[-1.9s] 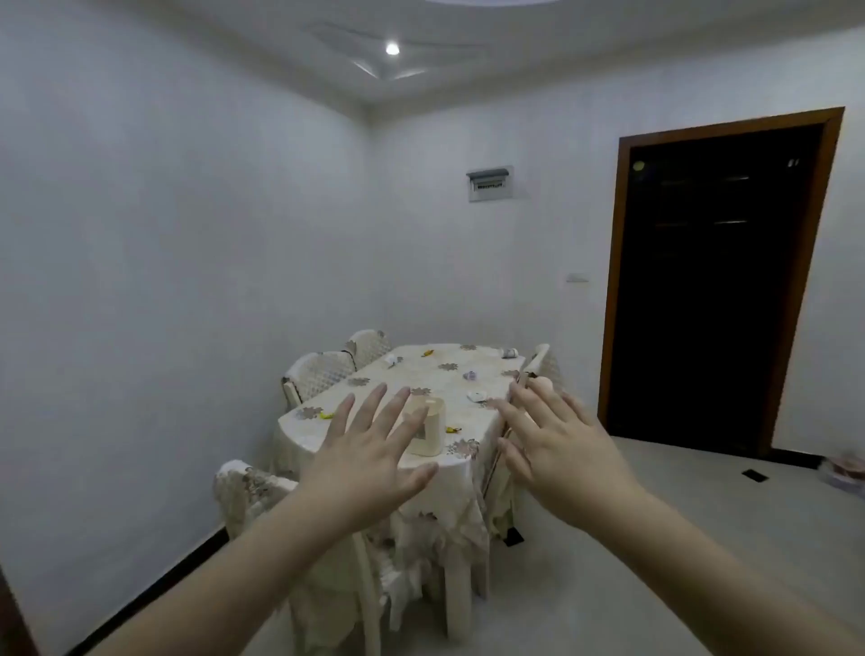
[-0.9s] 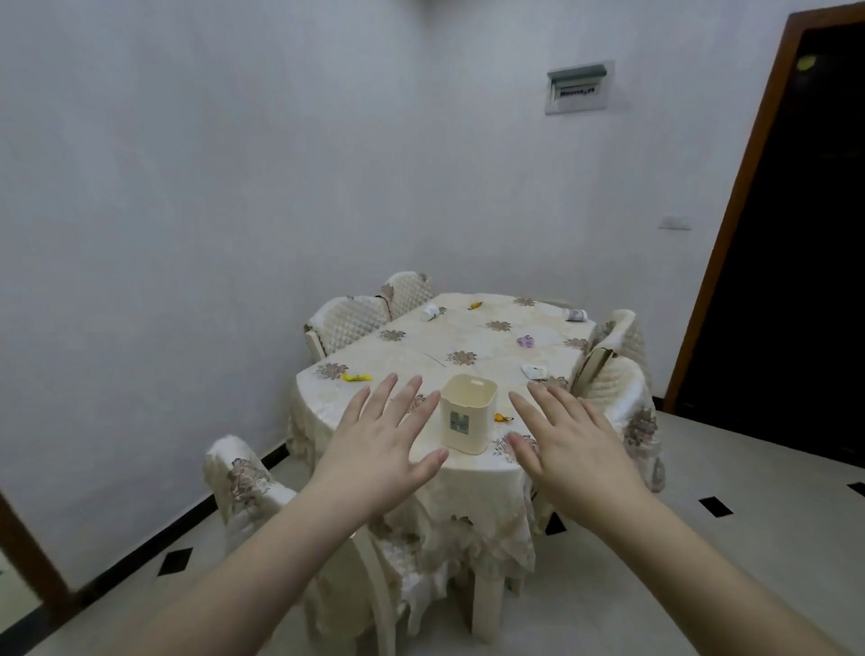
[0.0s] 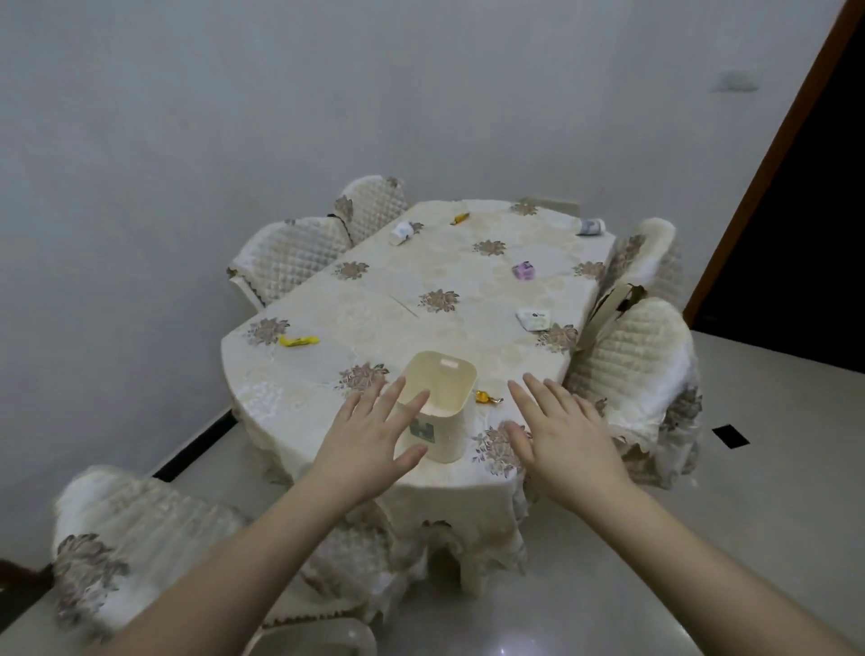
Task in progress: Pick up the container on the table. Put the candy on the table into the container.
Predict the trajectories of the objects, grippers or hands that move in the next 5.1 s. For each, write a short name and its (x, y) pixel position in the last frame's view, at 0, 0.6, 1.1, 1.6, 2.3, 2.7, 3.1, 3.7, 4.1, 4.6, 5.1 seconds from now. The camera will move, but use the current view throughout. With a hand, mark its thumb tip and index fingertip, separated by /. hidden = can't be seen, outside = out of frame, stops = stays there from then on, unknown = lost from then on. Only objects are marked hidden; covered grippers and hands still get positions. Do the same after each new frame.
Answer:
cream plastic container: (439, 403) (439, 403) (439, 403) (450, 392) (453, 415) (447, 421) (424, 405) (416, 404) (425, 400) (415, 403) (381, 411)
gold-wrapped candy: (487, 398) (487, 398) (487, 398) (487, 398) (487, 398) (487, 398) (487, 398) (470, 377) (454, 336) (402, 394) (368, 411)
left hand: (423, 441)/(423, 384) (413, 390)/(407, 356) (408, 362)/(404, 359) (418, 366)/(425, 356) (440, 371)/(442, 365) (424, 372)/(432, 376) (392, 371)/(401, 379) (382, 376)/(384, 375) (390, 376)/(384, 371) (374, 385)/(369, 376) (337, 397)/(332, 394)
right hand: (508, 421)/(513, 379) (460, 393)/(477, 355) (453, 395)/(486, 372) (479, 390)/(475, 368) (481, 368)/(470, 358) (468, 363)/(455, 359) (481, 372)/(476, 369) (469, 383)/(472, 382) (454, 343)/(452, 337) (420, 349)/(418, 344) (402, 373)/(408, 357)

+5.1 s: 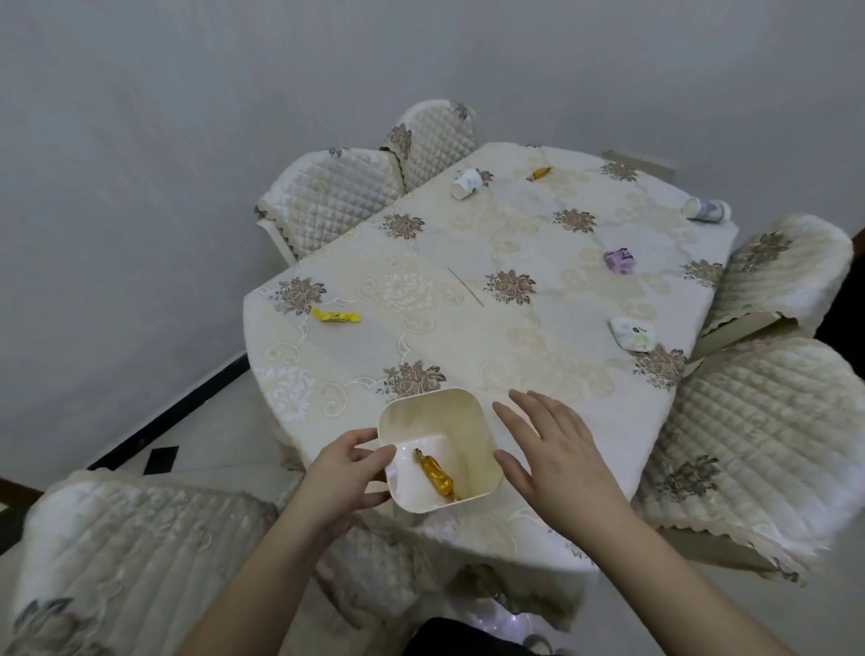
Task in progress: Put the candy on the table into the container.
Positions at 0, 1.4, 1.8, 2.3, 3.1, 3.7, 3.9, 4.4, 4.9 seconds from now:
cream plastic container: (441, 450) outside outside hidden outside outside outside outside outside
gold-wrapped candy: (435, 473) outside hidden hidden outside outside outside outside outside
left hand: (393, 447)/(384, 432) outside unknown
right hand: (499, 449)/(502, 413) outside outside unknown

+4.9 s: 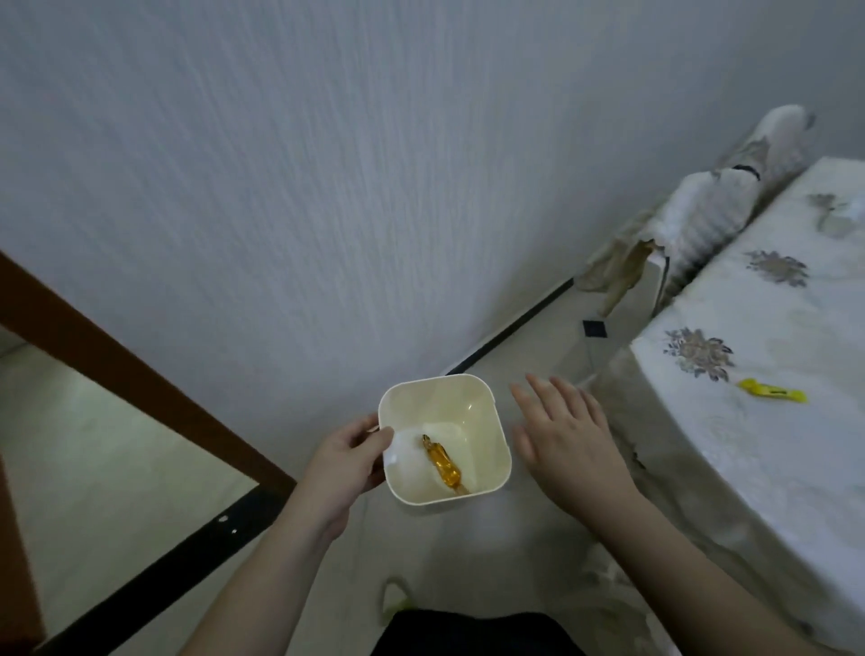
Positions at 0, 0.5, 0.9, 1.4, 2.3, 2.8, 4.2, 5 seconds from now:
cream plastic container: (445, 440) (457, 325) (518, 292) (644, 249) (759, 269) (779, 287) (776, 287) (759, 213)
gold-wrapped candy: (443, 463) (449, 337) (510, 304) (636, 259) (747, 265) (764, 286) (764, 297) (751, 228)
yellow-wrapped candy: (772, 391) (772, 391) (772, 391) (772, 391) (772, 391) (790, 388) (762, 286) (740, 220)
left hand: (384, 427)/(389, 414) (418, 300)/(427, 295) (487, 261)/(497, 259) (616, 223)/(631, 217) (753, 237)/(765, 241) (781, 261)/(795, 263) (780, 258)/(787, 267) (750, 183)/(758, 185)
right hand: (519, 430)/(519, 389) (513, 319)/(526, 299) (581, 296)/(601, 287) (721, 272)/(743, 259) (804, 327)/(842, 328) (769, 370)/(808, 392) (837, 270)/(855, 272) (807, 251)/(848, 250)

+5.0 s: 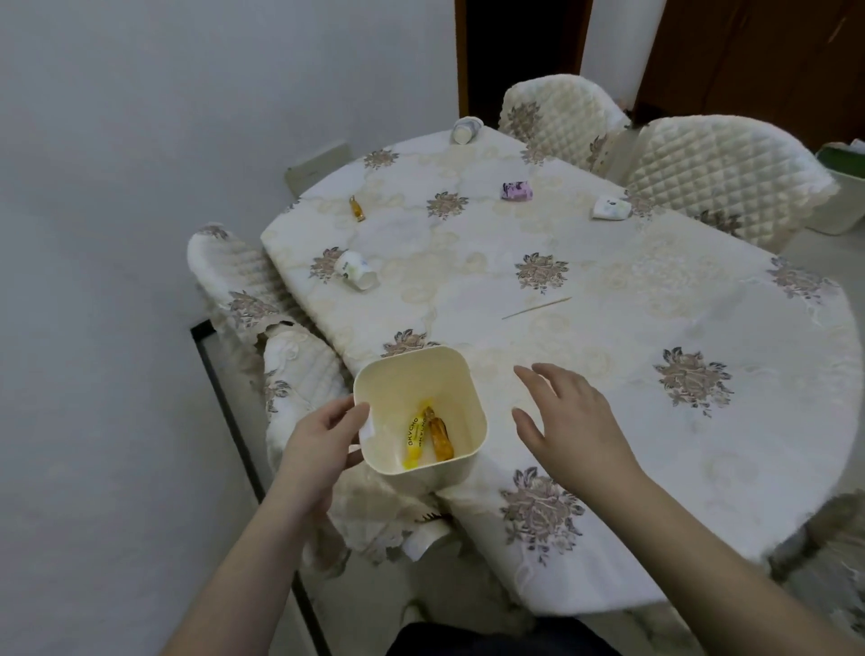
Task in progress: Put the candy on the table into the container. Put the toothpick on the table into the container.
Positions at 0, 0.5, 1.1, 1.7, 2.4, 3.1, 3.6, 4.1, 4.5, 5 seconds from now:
cream plastic container: (420, 417) (377, 393) (392, 360) (406, 315) (423, 291) (408, 295) (394, 301) (379, 308) (357, 321) (282, 287)
gold-wrapped candy: (441, 437) (382, 413) (399, 382) (408, 333) (418, 301) (405, 306) (386, 312) (370, 320) (354, 333) (300, 305)
yellow-wrapped candy: (415, 437) (351, 408) (373, 373) (386, 322) (403, 291) (390, 297) (372, 303) (355, 311) (330, 325) (271, 299)
long wooden toothpick: (537, 307) (537, 307) (537, 307) (537, 307) (545, 302) (536, 313) (435, 259) (387, 326) hidden hidden
left hand: (362, 403)/(375, 400) (330, 363)/(343, 362) (351, 334)/(364, 337) (369, 294)/(380, 293) (393, 268)/(402, 267) (379, 274)/(389, 273) (367, 279)/(379, 277) (353, 283)/(365, 280) (325, 292)/(338, 290) (243, 275)/(251, 276)
right hand: (519, 412)/(522, 371) (454, 430)/(473, 385) (479, 399)/(503, 361) (490, 321)/(513, 293) (504, 301)/(521, 312) (522, 327)/(526, 329) (403, 286)/(400, 284) (377, 303)/(388, 302) (385, 334)/(402, 319) (353, 316)/(363, 289)

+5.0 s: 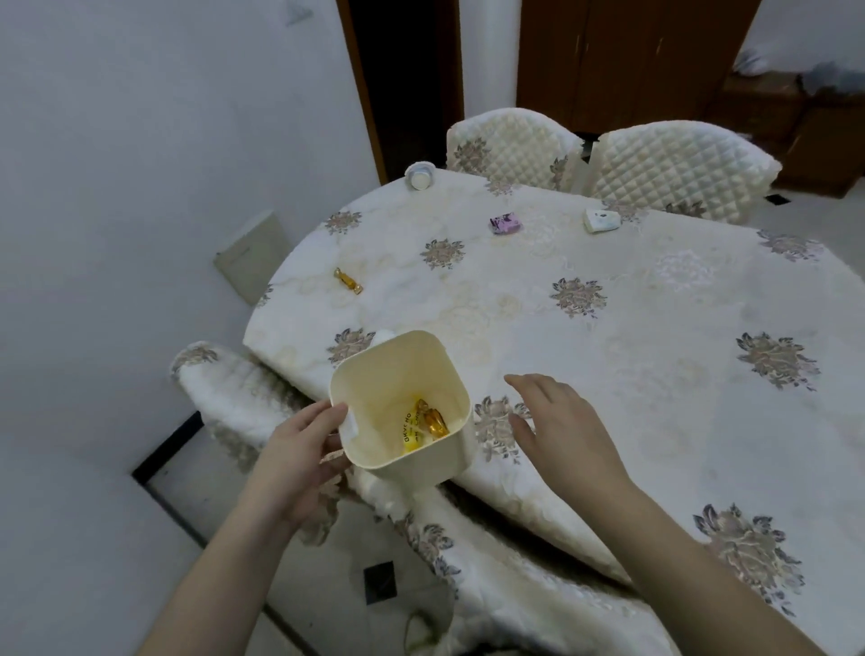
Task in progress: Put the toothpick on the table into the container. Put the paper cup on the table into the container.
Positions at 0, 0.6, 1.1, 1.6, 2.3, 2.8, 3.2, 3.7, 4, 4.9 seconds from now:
cream plastic container: (401, 406) (304, 361) (282, 326) (277, 318) (279, 327) (256, 316) (253, 318) (244, 311) (236, 307) (90, 301)
gold-wrapped candy: (434, 421) (323, 373) (288, 338) (287, 326) (283, 336) (262, 338) (253, 325) (244, 310) (237, 306) (95, 301)
yellow-wrapped candy: (412, 429) (304, 379) (269, 341) (268, 330) (264, 338) (243, 330) (236, 328) (228, 323) (221, 318) (82, 315)
white paper cup with green print: (395, 349) (395, 349) (395, 349) (384, 346) (344, 284) (265, 303) (260, 334) (255, 333) (246, 328) (115, 314)
left hand: (345, 407)/(358, 405) (252, 357)/(264, 353) (237, 317)/(248, 312) (236, 318)/(243, 314) (237, 326)/(241, 318) (226, 316)/(222, 304) (215, 313)/(220, 305) (206, 304)/(217, 299) (195, 298)/(208, 295) (36, 311)/(43, 306)
right hand: (516, 414)/(509, 377) (403, 370)/(404, 338) (361, 344)/(369, 317) (381, 360)/(384, 328) (331, 299)/(346, 265) (264, 329)/(266, 279) (234, 303)/(251, 264) (233, 292)/(262, 265) (231, 291)/(260, 270) (115, 273)/(133, 260)

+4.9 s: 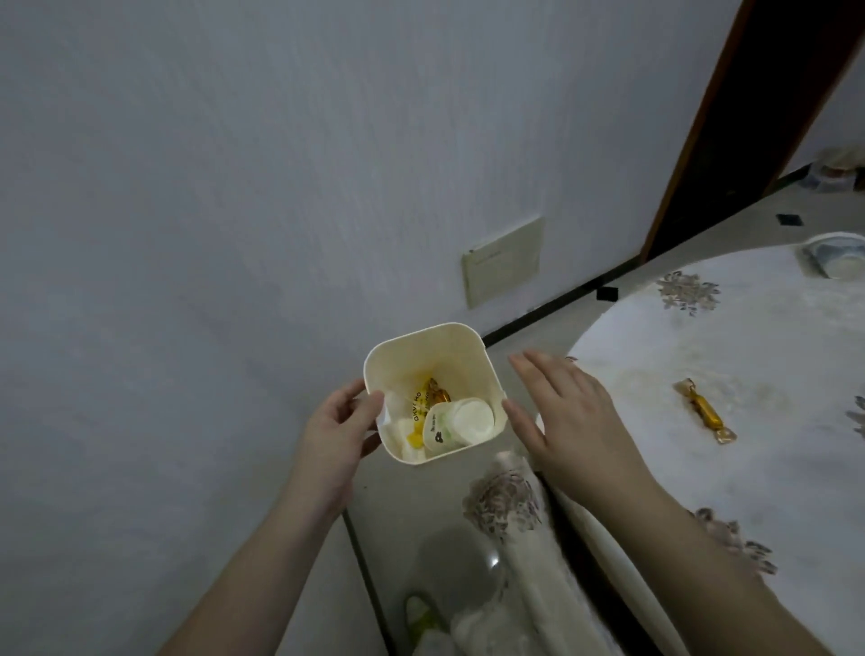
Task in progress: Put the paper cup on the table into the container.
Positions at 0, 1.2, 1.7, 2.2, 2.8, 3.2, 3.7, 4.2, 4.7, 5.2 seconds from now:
cream plastic container: (434, 392) (387, 269) (403, 213) (462, 177) (554, 189) (629, 207) (698, 264) (735, 308) (733, 312) (726, 309)
gold-wrapped candy: (439, 395) (389, 271) (406, 214) (462, 180) (553, 191) (628, 212) (701, 266) (742, 309) (735, 319) (730, 309)
yellow-wrapped candy: (420, 411) (374, 281) (393, 219) (449, 183) (542, 189) (615, 207) (691, 256) (739, 297) (731, 305) (726, 297)
long wooden toothpick: hidden (365, 271) (385, 210) (448, 173) (547, 179) (624, 196) (707, 246) (729, 272) (752, 300) hidden
white paper cup with green print: (458, 425) (396, 292) (409, 233) (461, 195) (539, 204) (608, 224) (673, 273) (707, 306) (702, 315) (698, 308)
gold-wrapped candy: (705, 411) (705, 411) (705, 411) (705, 411) (705, 411) (705, 411) (705, 411) (705, 411) (687, 404) (718, 398)
left hand: (376, 392)/(379, 378) (351, 261)/(359, 257) (371, 202)/(379, 201) (438, 164)/(446, 165) (543, 165)/(553, 169) (623, 178)/(633, 184) (707, 229)/(720, 237) (766, 276)/(782, 289) (757, 282)/(773, 291) (752, 278)/(768, 290)
right hand: (508, 400)/(514, 361) (416, 260)/(431, 244) (442, 209)/(448, 194) (489, 173)/(501, 157) (569, 202)/(598, 189) (652, 258)/(691, 251) (700, 338)/(746, 340) (688, 389)/(734, 396) (679, 400)/(689, 405) (712, 382)/(719, 397)

